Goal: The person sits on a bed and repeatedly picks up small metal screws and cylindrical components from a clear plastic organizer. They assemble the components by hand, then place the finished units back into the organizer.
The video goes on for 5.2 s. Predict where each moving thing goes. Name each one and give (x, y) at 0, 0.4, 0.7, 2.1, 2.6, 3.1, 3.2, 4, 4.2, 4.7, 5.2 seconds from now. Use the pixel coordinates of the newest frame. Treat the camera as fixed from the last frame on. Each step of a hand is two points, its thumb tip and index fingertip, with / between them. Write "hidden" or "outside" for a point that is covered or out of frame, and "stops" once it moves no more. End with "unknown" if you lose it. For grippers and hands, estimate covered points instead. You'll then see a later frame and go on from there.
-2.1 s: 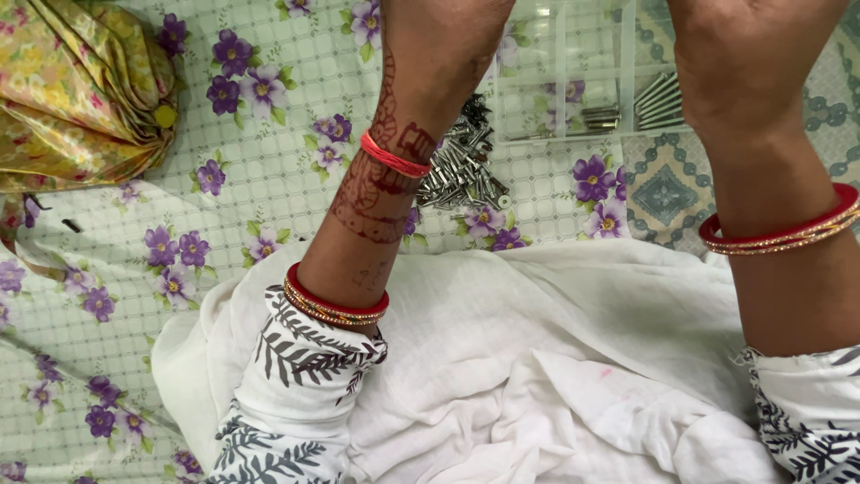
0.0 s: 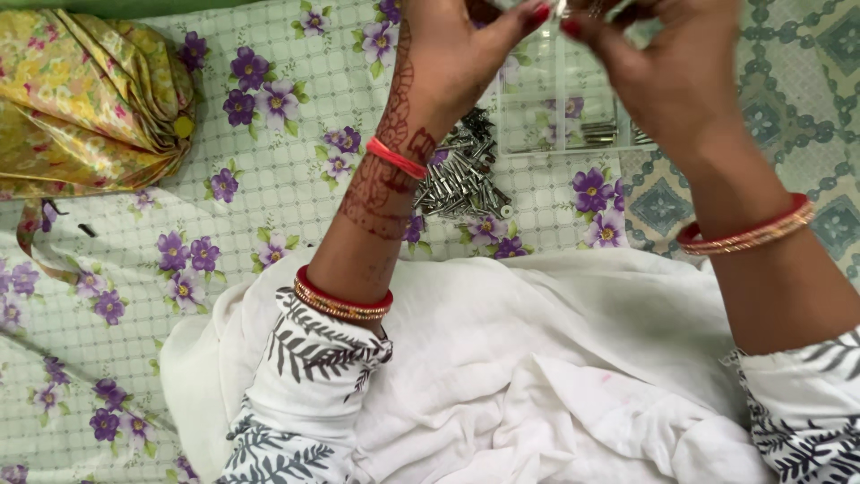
pile of metal screws and washers: (461, 175) (461, 175) (461, 175) (476, 156) (473, 155) (474, 150) (470, 158) (464, 152) stops
screw with cylindrical metal sleeve: (559, 9) (539, 135) (542, 137) (533, 144) stops
screw with cylindrical metal sleeve: hidden hidden hidden outside (599, 11) (603, 14) (604, 12) (590, 27) (584, 29) outside outside
right hand: (573, 61)/(576, 45) (556, 134)/(555, 126) (558, 133)/(555, 126) (628, 5)/outside (610, 13)/outside (610, 20)/(605, 2) (614, 20)/(609, 2) (596, 32)/(594, 14) (592, 32)/(591, 14) outside outside

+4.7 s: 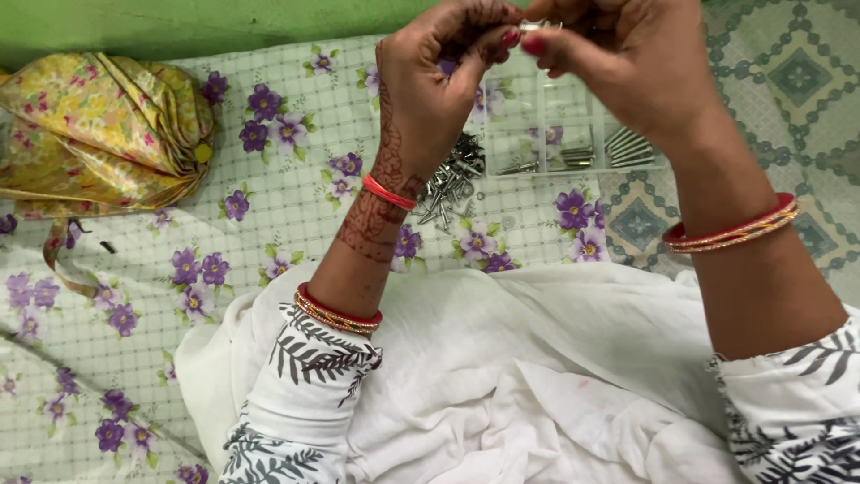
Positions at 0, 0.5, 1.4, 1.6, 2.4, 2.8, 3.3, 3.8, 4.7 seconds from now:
left hand: (499, 24)/(507, 7) (494, 32)/(503, 8) (510, 33)/(508, 25) (510, 37)/(510, 23) (501, 30)/(501, 22) (509, 30)/(503, 23) (503, 30)/(503, 20) stops
right hand: (535, 35)/(534, 20) (539, 23)/(532, 23) (551, 18)/(541, 36) (545, 25)/(535, 40) (555, 36)/(549, 41) (547, 27)/(549, 37) (548, 34)/(547, 42) (556, 33)/(549, 37) (563, 40)/(553, 47)

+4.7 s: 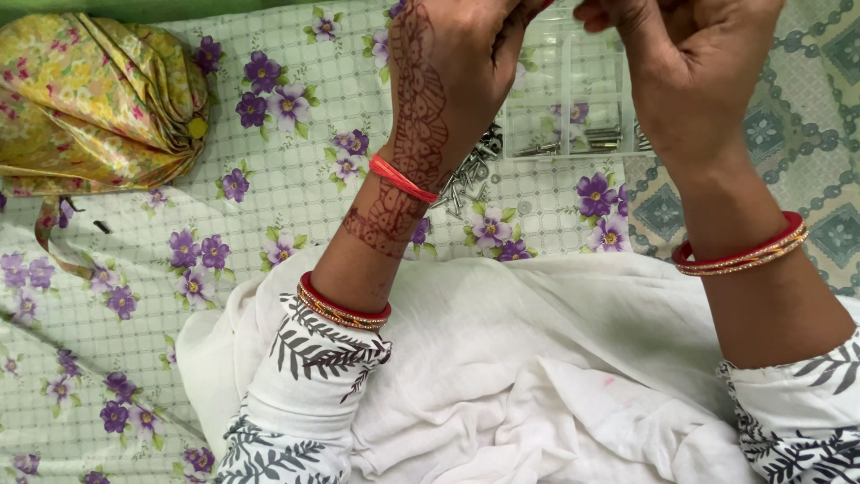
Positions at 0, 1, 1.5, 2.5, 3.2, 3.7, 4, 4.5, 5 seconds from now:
left hand: (538, 1)/outside (542, 4)/(532, 1) outside (560, 9)/(539, 3) (569, 18)/(537, 12) (569, 16)/(538, 10) (567, 18)/(534, 8) (575, 23)/(548, 6) (569, 12)/(553, 3)
right hand: (612, 14)/(599, 21) (619, 11)/(605, 18) (617, 9)/(604, 16) (612, 7)/(595, 18) (619, 6)/(602, 13) (624, 8)/(608, 12) (624, 10)/(606, 16) (622, 14)/(605, 17) (638, 10)/(620, 10)

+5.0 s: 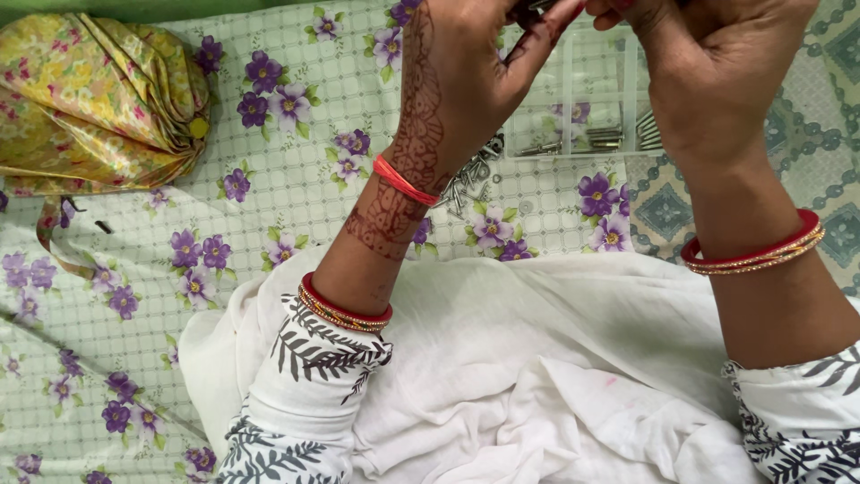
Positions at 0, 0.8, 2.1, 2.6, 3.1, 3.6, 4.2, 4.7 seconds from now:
screw with cylindrical metal sleeve: (540, 4) outside hidden hidden hidden hidden (551, 112) (556, 124)
left hand: (573, 7)/outside (573, 11)/(546, 5) (535, 6)/(539, 7) (535, 5)/(542, 6) (538, 4)/(539, 4) (463, 73)/(467, 81) (449, 130)/(461, 118) (452, 134)/(452, 126)
right hand: (643, 4)/(625, 4) (645, 7)/(626, 3) (618, 18)/(603, 14) (627, 12)/(612, 16) (619, 19)/(610, 29) (581, 84)/(574, 77) (565, 109)/(558, 110) (567, 97)/(565, 88)

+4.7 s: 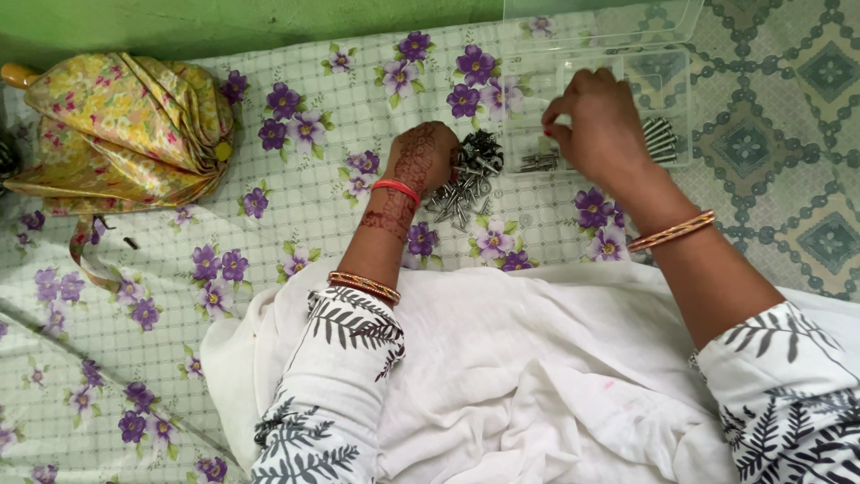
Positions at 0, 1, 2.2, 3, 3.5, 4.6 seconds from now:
left hand: (445, 166)/(445, 158) (546, 44)/(545, 23) (527, 39)/(523, 34) (521, 43)/(518, 37) (521, 41)/(517, 36) (523, 38)/(506, 45)
right hand: (550, 132)/(548, 124) (572, 48)/(566, 38) (595, 46)/(591, 49) (592, 51)/(590, 51) (593, 55)/(591, 55) (590, 61)/(590, 59)

